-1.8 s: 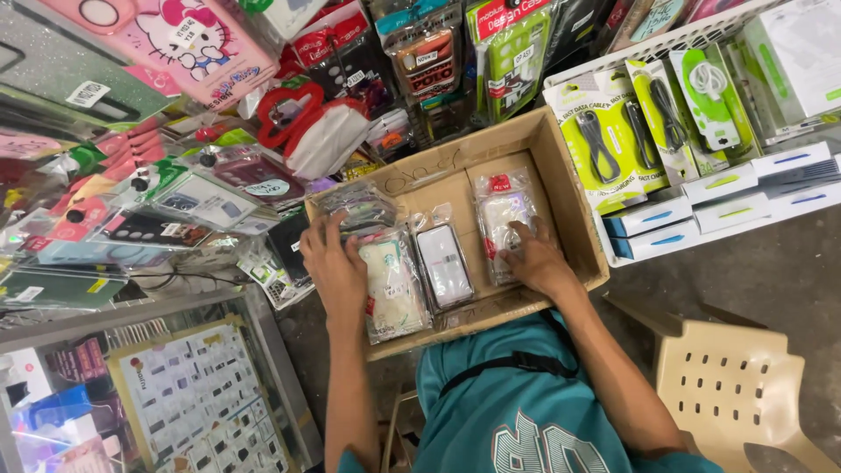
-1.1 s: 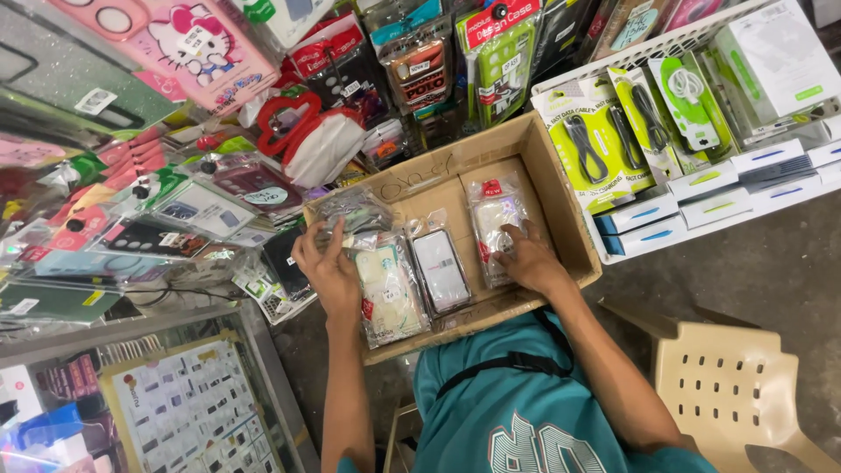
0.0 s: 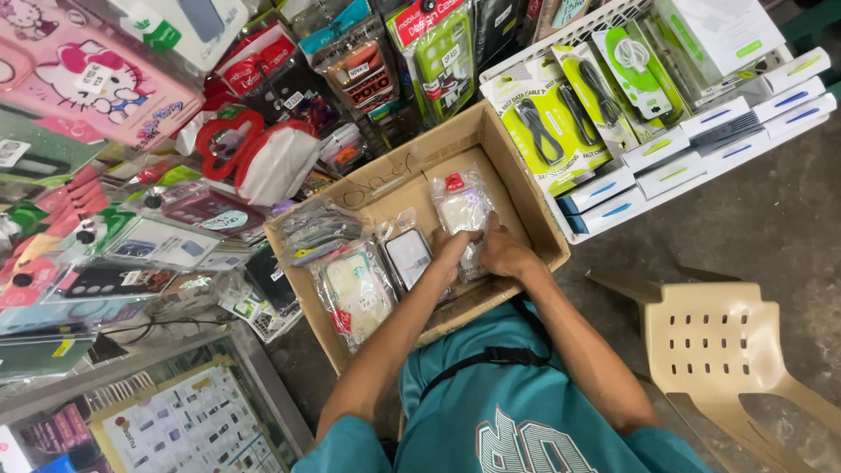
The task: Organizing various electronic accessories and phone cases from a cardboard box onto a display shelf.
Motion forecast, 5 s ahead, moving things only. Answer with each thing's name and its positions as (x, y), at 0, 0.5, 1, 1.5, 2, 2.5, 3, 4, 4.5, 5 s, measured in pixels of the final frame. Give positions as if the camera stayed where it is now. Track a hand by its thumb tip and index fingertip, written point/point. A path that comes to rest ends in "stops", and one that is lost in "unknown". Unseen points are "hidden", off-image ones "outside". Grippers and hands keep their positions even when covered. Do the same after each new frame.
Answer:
bundle of bagged cream phone cases with purple decoration: (464, 218) (458, 183) (459, 155) (457, 191) (529, 213) (572, 114) (656, 67) (665, 59) stops
left hand: (477, 235)/(470, 232) (472, 211)/(462, 187) (475, 181)/(449, 148) (465, 229)/(441, 193) (527, 233)/(511, 186) (564, 162)/(528, 117) (653, 72)/(593, 64) (547, 141)/(536, 121) (368, 275)/(322, 273) (377, 287)/(323, 295)
right hand: (486, 256)/(499, 212) (501, 217)/(513, 175) (502, 230)/(503, 200) (474, 235)/(504, 192) (520, 245)/(564, 179) (598, 167)/(633, 112) (782, 101)/(807, 66) (655, 136)/(649, 104) (465, 257)/(445, 231) (395, 304)/(394, 269)

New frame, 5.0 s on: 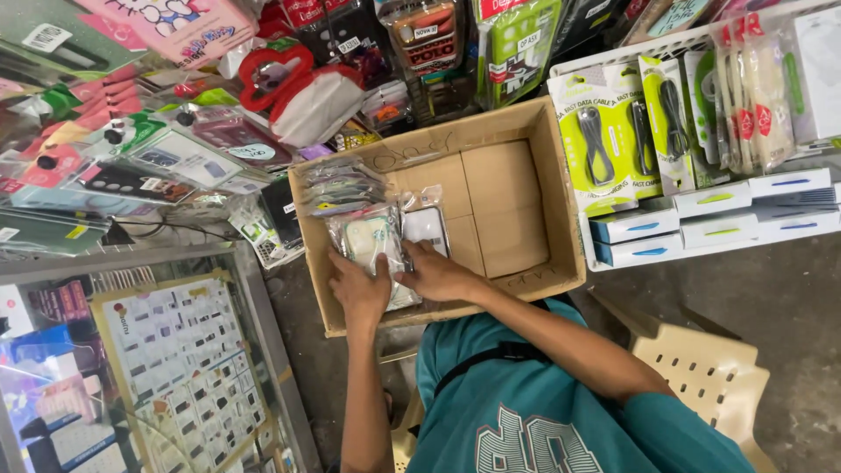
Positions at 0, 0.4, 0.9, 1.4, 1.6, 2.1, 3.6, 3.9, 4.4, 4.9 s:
bundle of bagged phone cases with Starbucks design: (376, 254) (389, 258) (393, 254) (403, 252) (405, 249) (420, 239) (452, 225) (509, 191) (698, 110) (705, 114)
left hand: (383, 257)/(329, 250) (396, 258)/(348, 246) (400, 249)/(377, 230) (381, 237)/(382, 235) (391, 236)/(395, 233) (401, 237)/(402, 235) (435, 245)/(433, 211) (497, 222)/(483, 163) (707, 84)/(707, 83) (720, 94)/(606, 81)
right hand: (396, 279)/(405, 243) (400, 273)/(411, 241) (393, 268)/(408, 234) (400, 266)/(431, 226) (402, 263)/(433, 224) (411, 256)/(453, 205) (474, 260)/(525, 183) (570, 240)/(632, 146) (772, 98)/(800, 58) (784, 102)/(816, 66)

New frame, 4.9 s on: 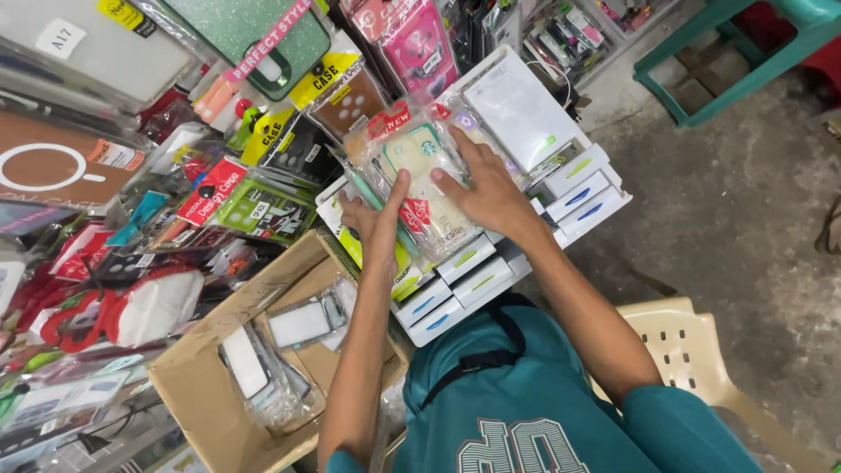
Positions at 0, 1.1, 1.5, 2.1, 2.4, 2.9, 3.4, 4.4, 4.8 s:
bundle of bagged black-rimmed phone cases: (250, 364) (250, 364) (250, 364) (253, 357) (260, 353) (289, 343) (271, 351) (361, 236) (369, 234)
bundle of bagged gray-blue phone cases: (309, 321) (309, 321) (309, 321) (301, 322) (306, 323) (318, 315) (314, 319) (523, 281) (536, 262)
left hand: (405, 179)/(341, 194) (375, 248)/(346, 222) (268, 338)/(261, 325) (254, 359)/(203, 370) (266, 356)/(211, 375) (298, 345)/(270, 386) (276, 362)/(271, 362) (384, 251)/(303, 233) (392, 250)/(314, 224)
right hand: (434, 177)/(454, 127) (391, 205)/(391, 149) (278, 337)/(261, 314) (303, 356)/(270, 315) (317, 340)/(289, 310) (331, 319)/(301, 302) (332, 341)/(316, 303) (508, 326)/(522, 261) (526, 296)/(531, 242)

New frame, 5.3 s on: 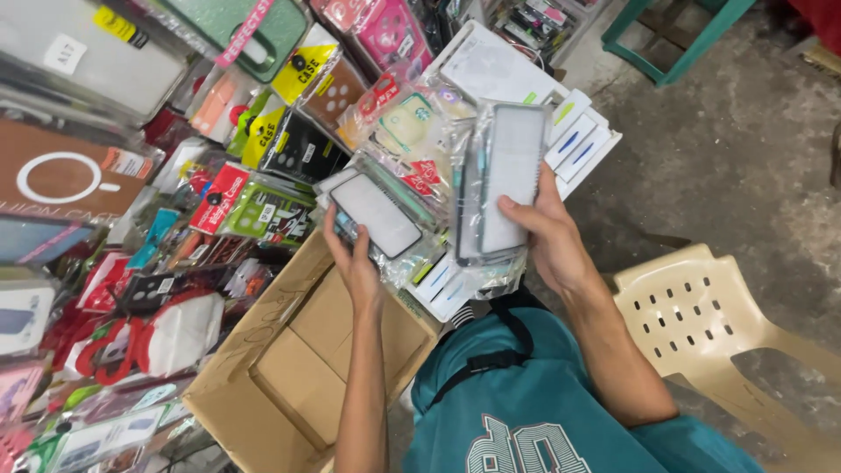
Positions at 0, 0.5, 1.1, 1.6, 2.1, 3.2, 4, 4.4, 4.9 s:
bundle of bagged phone cases with Starbucks design: (414, 142) (414, 142) (414, 142) (414, 142) (429, 127) (429, 126) (426, 121) (426, 123) (439, 137)
bundle of bagged black-rimmed phone cases: (374, 215) (334, 211) (323, 209) (341, 201) (364, 199) (382, 179) (373, 207) (361, 207) (361, 207)
bundle of bagged gray-blue phone cases: (502, 181) (346, 189) (357, 189) (367, 187) (379, 192) (394, 167) (381, 169) stops
left hand: (362, 226)/(334, 204) (363, 236)/(342, 207) (351, 213)/(322, 192) (355, 212)/(307, 198) (384, 204)/(334, 179) (415, 173)/(345, 144) (363, 193)/(310, 207) (353, 229)/(351, 222) (369, 252)/(338, 242)
right hand: (505, 202)/(520, 148) (352, 235)/(335, 175) (367, 258)/(358, 214) (380, 250)/(366, 208) (439, 164)/(448, 96) (429, 159)/(436, 87) (434, 154)/(447, 83) (444, 155)/(453, 100) (486, 190)/(487, 165)

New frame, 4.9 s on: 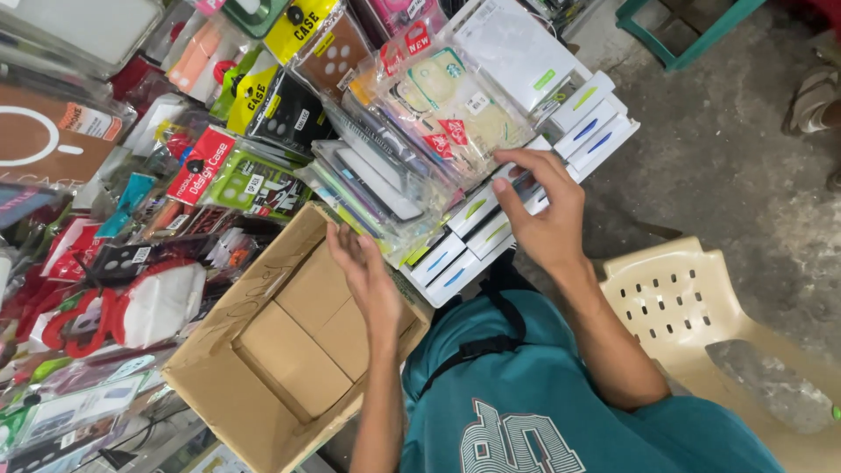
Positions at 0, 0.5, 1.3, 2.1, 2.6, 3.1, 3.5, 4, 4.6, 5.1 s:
white and blue Vivo charger box: (438, 259) (435, 261) (432, 281) (369, 351) (322, 367) (257, 405) (281, 293) (283, 272) (277, 291) (277, 291)
left hand: (365, 239)/(331, 224) (428, 276)/(424, 263) (421, 289)/(420, 283) (320, 321)/(306, 313) (339, 358)/(298, 320) (298, 371)/(271, 350) (316, 278)/(289, 266) (307, 251)/(288, 253) (328, 264)/(298, 265) (437, 308)/(432, 278)
right hand: (498, 183)/(501, 156) (452, 283)/(449, 267) (521, 109)/(526, 73) (420, 332)/(405, 265) (376, 337)/(377, 282) (342, 360)/(343, 312) (360, 337)/(354, 313) (357, 350)/(346, 329) (353, 368)/(340, 351) (371, 415)/(381, 406)

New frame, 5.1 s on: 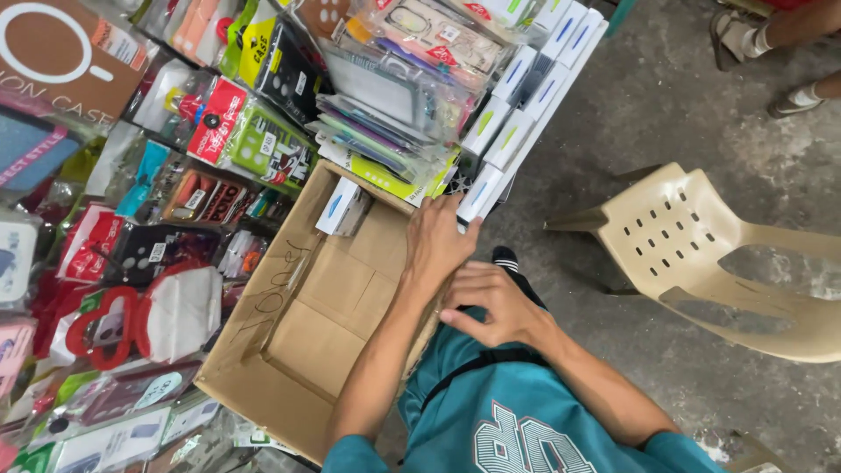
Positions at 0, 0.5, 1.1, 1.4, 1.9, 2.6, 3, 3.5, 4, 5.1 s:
white and blue Vivo charger box: (480, 194) (466, 203) (426, 234) (398, 242) (347, 222) (350, 208) (347, 210) (352, 205) stops
white charger box with green tab: (507, 138) (507, 138) (507, 138) (507, 138) (507, 138) (507, 138) (507, 138) (507, 138) (507, 138) (501, 158)
left hand: (477, 220)/(463, 196) (453, 222)/(434, 197) (401, 237)/(381, 209) (377, 263)/(355, 240) (354, 247)/(325, 237) (366, 228)/(319, 220) (366, 230)/(319, 223) (374, 241)/(340, 235) (501, 186)/(489, 154) (496, 173)/(485, 141)
right hand: (445, 321)/(451, 313) (492, 224)/(519, 167) (462, 251)/(456, 241) (450, 259)/(447, 228) (439, 274)/(436, 232) (444, 271)/(437, 234) (443, 272)/(435, 237) (467, 242)/(463, 218) (534, 156)/(534, 105) (536, 156)/(517, 112)

